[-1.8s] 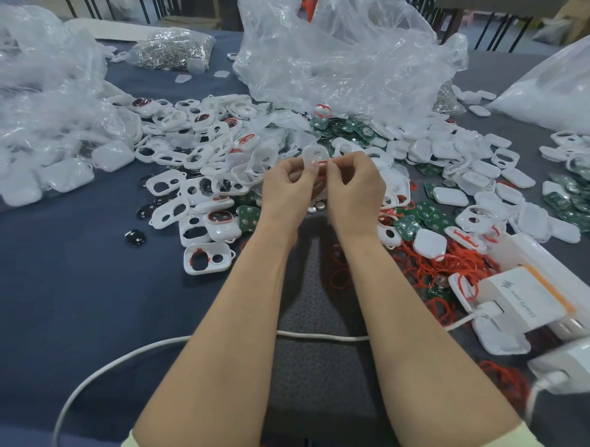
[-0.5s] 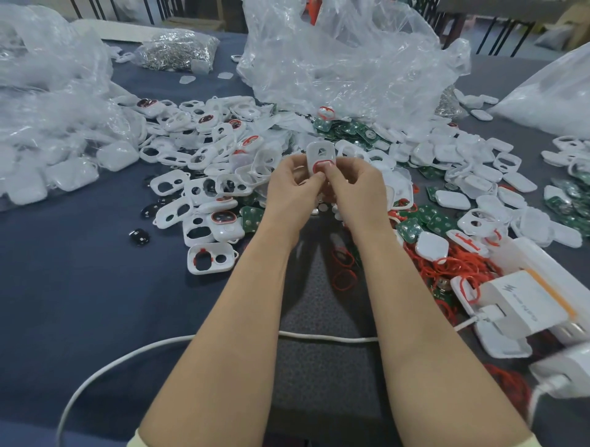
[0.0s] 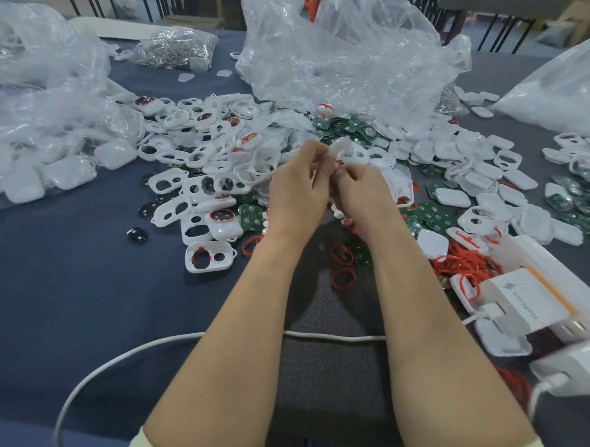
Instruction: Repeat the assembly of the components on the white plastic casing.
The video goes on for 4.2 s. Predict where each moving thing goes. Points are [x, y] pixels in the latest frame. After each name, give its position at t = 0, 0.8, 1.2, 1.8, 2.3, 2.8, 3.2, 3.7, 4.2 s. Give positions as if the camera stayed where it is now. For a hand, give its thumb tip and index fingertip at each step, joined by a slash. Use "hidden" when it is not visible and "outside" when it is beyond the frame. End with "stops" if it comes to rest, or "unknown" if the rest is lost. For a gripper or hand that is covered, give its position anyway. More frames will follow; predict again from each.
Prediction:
white plastic casing: [339, 154] [325, 154] [314, 158] [320, 155] [328, 157] [321, 158] stops
red oval ring: [338, 164] [330, 163] [318, 166] [326, 166] [332, 163] [327, 166] [324, 163] stops
left hand: [328, 156]/[330, 160] [317, 154]/[323, 159] [306, 159]/[314, 164] [312, 159]/[318, 159] [331, 164]/[323, 161] [321, 167]/[318, 163] [313, 165]/[318, 160] [322, 165]/[319, 160] [313, 165]/[317, 162]
right hand: [333, 166]/[329, 188] [329, 159]/[328, 191] [322, 164]/[330, 165] [338, 158]/[334, 158] [343, 156]/[343, 159] [341, 161]/[339, 165] [333, 152]/[337, 162] [334, 154]/[325, 164] [323, 158]/[320, 163]

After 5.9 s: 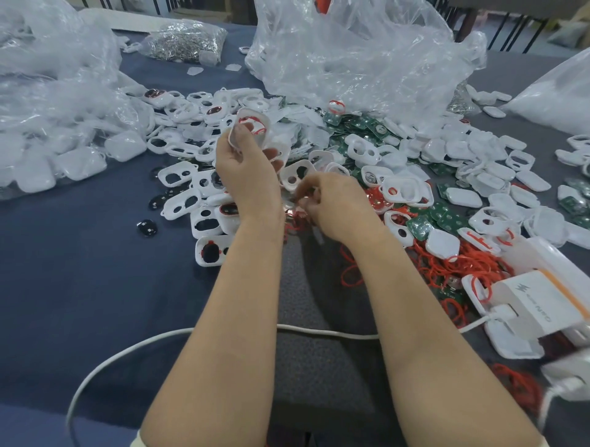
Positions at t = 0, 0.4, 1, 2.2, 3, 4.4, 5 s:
white plastic casing: [250, 131] [189, 74] [239, 68] [335, 153] [331, 142] [296, 134] [305, 147]
red oval ring: [251, 125] [184, 63] [237, 56] hidden hidden hidden hidden
black oval insert: [147, 228] [147, 228] hidden [333, 147] hidden [301, 141] [304, 155]
left hand: [236, 132]/[252, 133] [180, 74]/[185, 81] [232, 84]/[221, 64] [328, 150]/[329, 155] [331, 154]/[331, 142] [292, 140]/[296, 142] [310, 154]/[304, 150]
right hand: [302, 198]/[291, 194] [233, 199]/[223, 205] [248, 165]/[235, 161] [335, 152]/[338, 146] [329, 145]/[319, 151] [326, 192]/[322, 191] [349, 164]/[343, 164]

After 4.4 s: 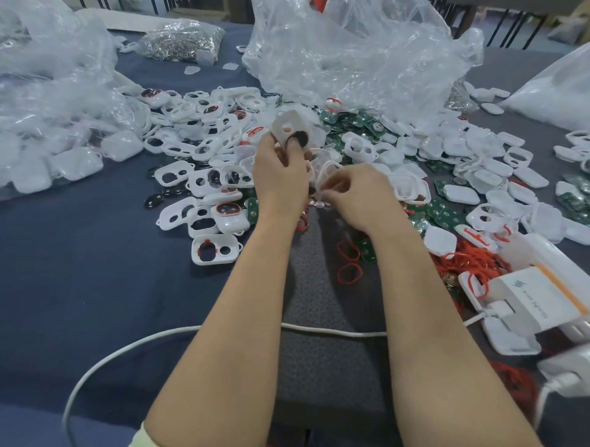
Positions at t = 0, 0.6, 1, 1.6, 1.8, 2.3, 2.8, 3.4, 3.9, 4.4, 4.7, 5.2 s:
white plastic casing: [292, 132] [302, 145] [322, 156] [324, 153] [328, 154] [330, 152] [330, 154] [330, 156] [327, 156] [250, 136] [230, 131] [243, 134]
black oval insert: [298, 139] [301, 153] [313, 157] [317, 152] [319, 152] [320, 151] [325, 150] [326, 152] [322, 154] [246, 134] [224, 128] [238, 132]
left hand: [288, 138]/[292, 140] [306, 152]/[301, 148] [312, 155]/[300, 135] [318, 154]/[325, 157] [320, 153]/[327, 157] [323, 153]/[331, 133] [325, 148]/[333, 151] [325, 154]/[321, 151] [322, 163]/[319, 151] [250, 136]/[243, 130] [233, 138]/[219, 122] [247, 134]/[236, 124]
right hand: [323, 190]/[320, 189] [346, 162]/[340, 162] [342, 151]/[343, 141] [334, 153]/[332, 150] [338, 154]/[344, 143] [333, 162]/[338, 153] [332, 164]/[339, 156] [334, 169]/[335, 159] [329, 168]/[344, 165] [288, 201]/[290, 194] [259, 221]/[251, 198] [301, 168]/[303, 162]

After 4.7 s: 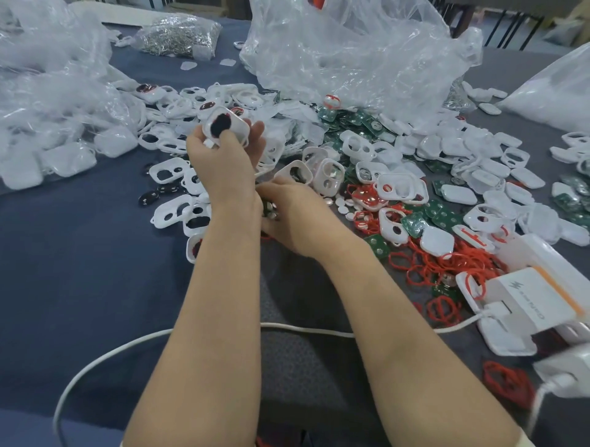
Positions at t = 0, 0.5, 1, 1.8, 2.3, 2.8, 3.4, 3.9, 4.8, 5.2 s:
white plastic casing: [227, 128] [241, 132] [258, 136] [307, 155] [325, 168] [330, 171] [326, 165] [282, 151] [275, 147] [276, 147]
black oval insert: [220, 125] [235, 129] [253, 133] [305, 150] [316, 159] hidden hidden hidden hidden hidden
translucent plastic sheet: hidden hidden [308, 148] [356, 136] [327, 165] [330, 169] [326, 163] [282, 148] [274, 144] [275, 144]
white plastic casing: [328, 177] [328, 177] [328, 177] [328, 177] hidden hidden hidden [341, 180] [344, 204] [344, 204]
left hand: [230, 135]/[216, 119] [244, 131]/[233, 121] [260, 132]/[251, 126] [305, 150]/[304, 140] [295, 137]/[325, 151] [327, 154]/[337, 154] [324, 161]/[328, 148] [281, 146]/[278, 134] [273, 142]/[269, 132] [272, 144]/[270, 134]
right hand: [255, 220]/[248, 196] [299, 167]/[301, 160] [323, 136]/[320, 141] [365, 136]/[359, 128] [339, 151]/[331, 143] [332, 149]/[331, 137] [339, 143]/[336, 148] [336, 184]/[341, 160] [356, 173]/[343, 170] [301, 242]/[309, 218]

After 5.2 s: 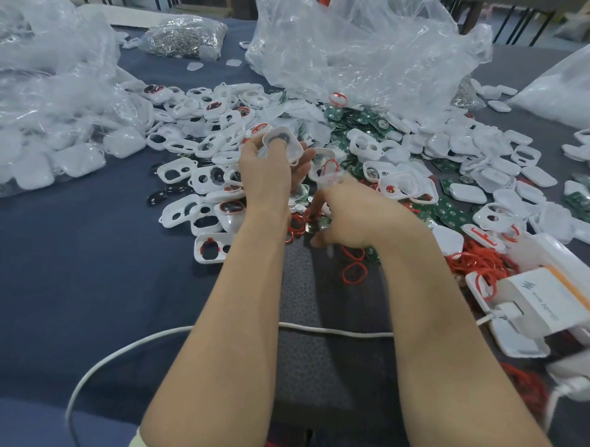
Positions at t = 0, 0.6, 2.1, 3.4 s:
white plastic casing: [282, 147] [295, 153] [336, 171] [334, 164]
translucent plastic sheet: [281, 144] [294, 151] hidden hidden
green circuit board: [324, 223] [335, 173] [336, 169] [332, 161]
left hand: [278, 143]/[276, 133] [291, 155]/[291, 138] [324, 152]/[340, 155] [333, 166]/[341, 150]
right hand: [308, 241]/[316, 217] [348, 169]/[344, 164] [345, 151]/[333, 148] [340, 150]/[338, 154]

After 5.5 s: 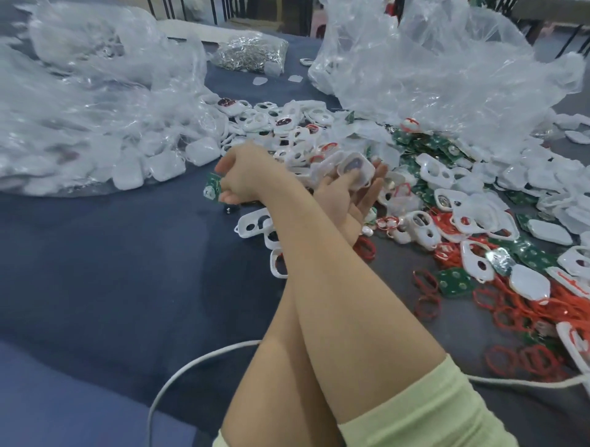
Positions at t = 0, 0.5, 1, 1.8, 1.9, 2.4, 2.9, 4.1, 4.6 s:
white plastic casing: hidden [350, 163] [354, 170] [377, 179] [381, 181] [383, 181] [390, 184] [398, 191] [401, 192]
translucent plastic sheet: hidden [349, 161] [353, 168] [377, 177] [380, 178] [383, 179] [390, 183] hidden hidden
green circuit board: hidden hidden hidden [419, 165] [417, 168] [418, 171] [425, 167] [400, 190] [401, 192]

